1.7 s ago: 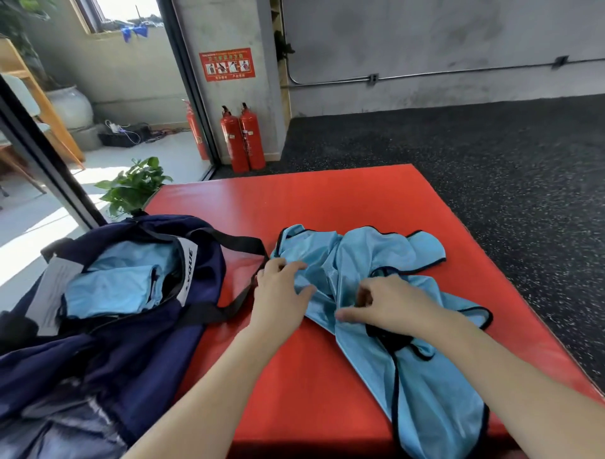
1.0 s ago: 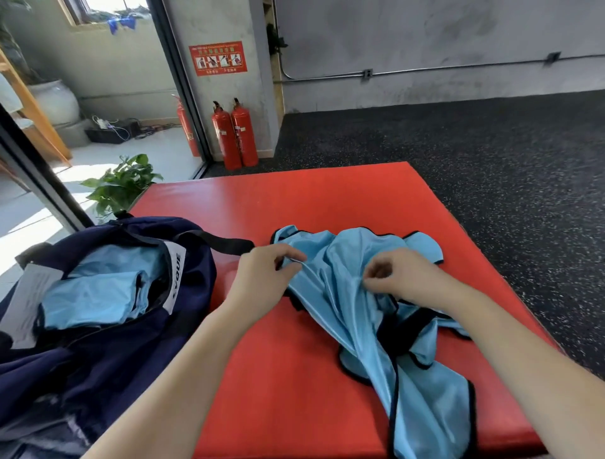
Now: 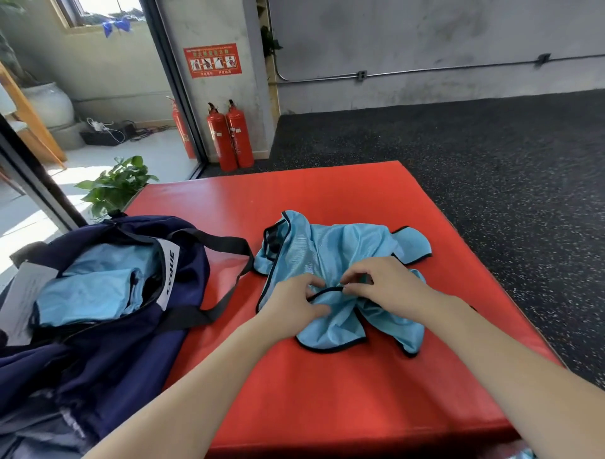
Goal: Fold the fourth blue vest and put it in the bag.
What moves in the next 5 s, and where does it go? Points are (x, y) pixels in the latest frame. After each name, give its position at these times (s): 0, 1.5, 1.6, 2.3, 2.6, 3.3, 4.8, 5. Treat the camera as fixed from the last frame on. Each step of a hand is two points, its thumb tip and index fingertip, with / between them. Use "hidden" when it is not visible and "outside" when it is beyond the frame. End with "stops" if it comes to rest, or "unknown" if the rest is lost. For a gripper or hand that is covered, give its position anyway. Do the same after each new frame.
light blue vest with black trim: (342, 274) (365, 269) (367, 265) (363, 269) (358, 267) (371, 269) (352, 313) (351, 311)
left hand: (332, 308)/(325, 285) (316, 256)/(319, 251) (307, 248)/(309, 242) (291, 269)/(299, 253) (341, 304)/(348, 295) (409, 302)/(402, 304) (272, 396)/(268, 390) (282, 367)/(277, 367)
right hand: (343, 291)/(341, 284) (419, 213)/(417, 213) (439, 204)/(436, 206) (398, 289)/(405, 284) (404, 347)/(404, 334) (410, 291)/(422, 287) (449, 393)/(464, 389) (422, 354)/(448, 365)

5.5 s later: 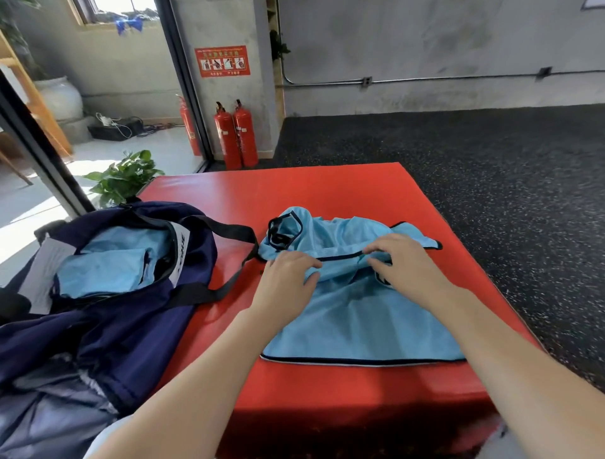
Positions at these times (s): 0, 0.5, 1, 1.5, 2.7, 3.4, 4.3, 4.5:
light blue vest with black trim: (352, 289) (357, 289) (357, 289) (358, 293) (361, 284) (406, 200) (440, 231) (408, 240)
left hand: (315, 272)/(319, 264) (307, 268)/(309, 257) (291, 276)/(297, 273) (250, 338)/(263, 336) (262, 312)/(275, 307) outside unknown
right hand: (371, 261)/(364, 256) (393, 249)/(385, 246) (426, 263)/(417, 260) (453, 347)/(437, 353) (461, 340)/(456, 335) outside unknown

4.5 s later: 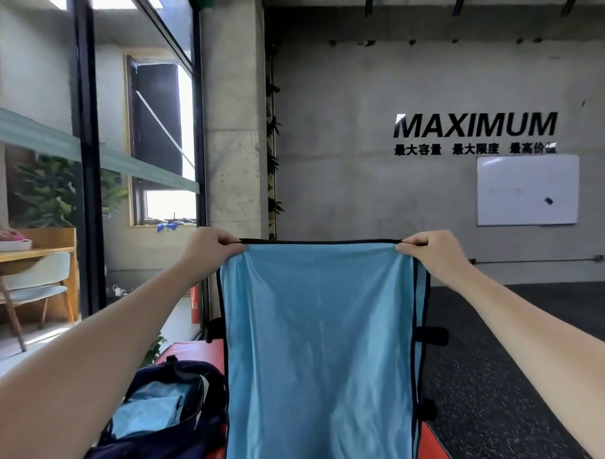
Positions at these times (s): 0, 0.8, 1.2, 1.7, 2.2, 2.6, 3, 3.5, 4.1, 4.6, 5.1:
light blue vest with black trim: (321, 358) (310, 348) (312, 346) (318, 338) (316, 340) (314, 408) (317, 429) (313, 318) (307, 339) (325, 404) (345, 435)
left hand: (245, 246)/(243, 248) (244, 246)/(243, 245) (236, 246)/(241, 241) (241, 238)/(235, 239) (238, 242)/(237, 234) (247, 327)/(249, 326) (262, 346)/(261, 345) (271, 252)/(270, 252) (245, 341)/(251, 337) (251, 421)/(255, 422) (261, 407)/(267, 406)
right hand: (395, 245)/(396, 246) (386, 259)/(389, 262) (391, 256)/(394, 255) (403, 239)/(403, 233) (399, 242)/(401, 236) (379, 327)/(376, 324) (372, 354)/(370, 352) (363, 260)/(364, 260) (368, 341)/(367, 338) (405, 421)/(402, 419) (435, 406)/(426, 401)

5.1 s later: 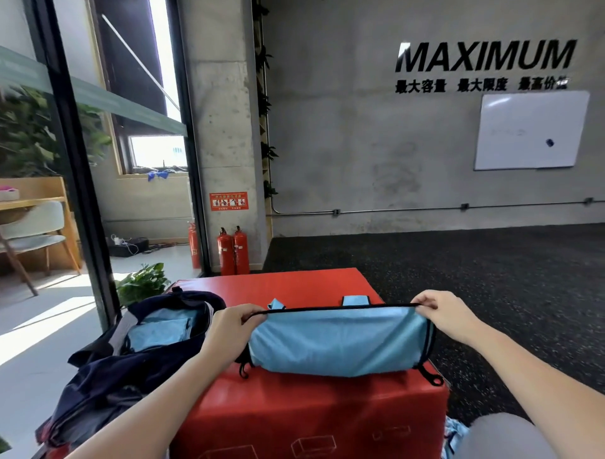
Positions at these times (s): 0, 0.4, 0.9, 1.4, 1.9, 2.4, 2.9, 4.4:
light blue vest with black trim: (338, 339) (334, 350) (331, 363) (329, 365) (324, 355) (325, 344) (324, 343) (317, 341)
left hand: (263, 316)/(269, 316) (266, 317)/(270, 315) (273, 324)/(275, 318) (282, 316)/(278, 318) (270, 300)/(273, 300) (280, 295)/(281, 292) (270, 291)/(273, 289) (267, 292)/(273, 279)
right hand: (419, 314)/(412, 310) (393, 313)/(385, 309) (334, 321)/(332, 320) (285, 314)/(288, 316) (289, 303)/(289, 304) (285, 299)/(282, 302) (294, 295)/(290, 293) (290, 284)/(286, 284)

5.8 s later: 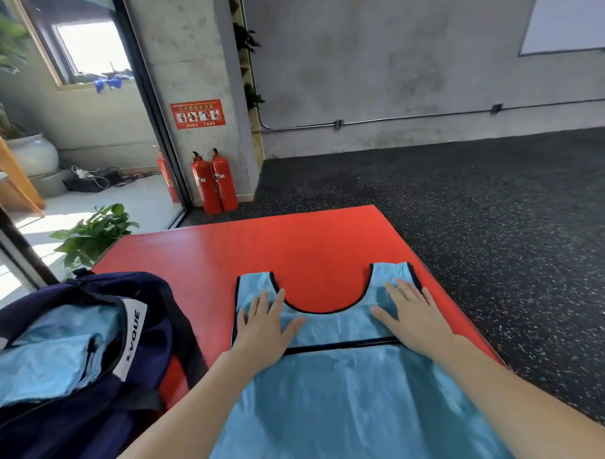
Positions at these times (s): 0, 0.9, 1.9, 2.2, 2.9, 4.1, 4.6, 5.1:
light blue vest with black trim: (350, 379) (352, 393) (340, 359) (344, 361) (344, 400) (340, 388) stops
left hand: (301, 315)/(281, 287) (241, 369)/(243, 352) (236, 287)/(235, 285) (248, 321)/(240, 305) (226, 316)/(224, 318) (287, 353)/(284, 330) (245, 420)/(229, 364) outside
right hand: (374, 306)/(387, 281) (435, 354)/(438, 350) (417, 275)/(419, 270) (410, 301)/(412, 297) (429, 298)/(436, 306) (361, 337)/(372, 313) (425, 393)/(434, 343) outside/(411, 382)

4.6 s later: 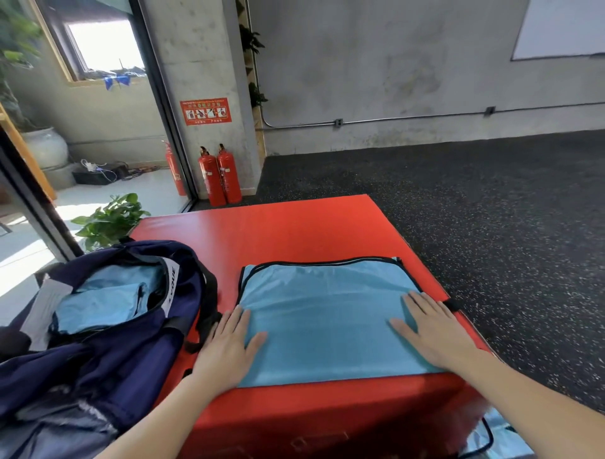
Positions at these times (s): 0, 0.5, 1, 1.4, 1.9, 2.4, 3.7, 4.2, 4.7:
light blue vest with black trim: (333, 320) (333, 320) (340, 302) (341, 263) (333, 256) (345, 260) (310, 300) stops
left hand: (263, 333)/(246, 307) (277, 381)/(259, 372) (276, 340)/(256, 322) (285, 275)/(268, 263) (351, 288)/(346, 280) (383, 312)/(375, 310) (264, 388)/(261, 374) (259, 374)/(255, 371) (260, 380)/(257, 374)
right hand: (394, 321)/(406, 293) (384, 353)/(386, 318) (372, 334)/(384, 306) (357, 295)/(370, 276) (378, 289)/(382, 288) (414, 298)/(417, 301) (382, 349)/(375, 345) (385, 351)/(386, 350) (392, 353)/(385, 348)

